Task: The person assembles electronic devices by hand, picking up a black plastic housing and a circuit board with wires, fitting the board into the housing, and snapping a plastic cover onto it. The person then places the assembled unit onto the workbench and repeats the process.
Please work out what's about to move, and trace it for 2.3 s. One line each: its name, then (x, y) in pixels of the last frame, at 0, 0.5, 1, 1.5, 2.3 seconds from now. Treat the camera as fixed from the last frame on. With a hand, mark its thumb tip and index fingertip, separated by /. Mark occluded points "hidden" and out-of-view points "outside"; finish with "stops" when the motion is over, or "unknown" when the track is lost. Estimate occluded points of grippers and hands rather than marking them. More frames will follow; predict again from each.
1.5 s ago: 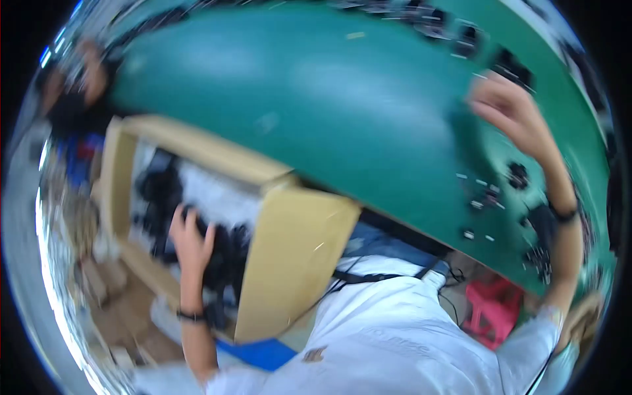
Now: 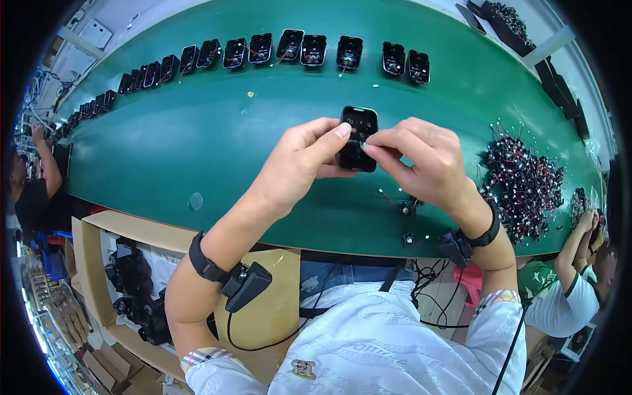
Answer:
black plastic housing: (358, 138) (357, 148) (349, 148) (348, 159) (343, 148)
small circuit board with red wires: (363, 145) (363, 134) (361, 152) (359, 173) (377, 138)
left hand: (345, 124)/(361, 134) (355, 147)/(351, 129) (364, 184)/(348, 123) (307, 133)/(350, 154) (323, 104)/(329, 124)
right hand: (375, 142)/(380, 140) (376, 135)/(380, 129) (369, 138)/(370, 125) (375, 183)/(357, 155) (368, 169)/(346, 165)

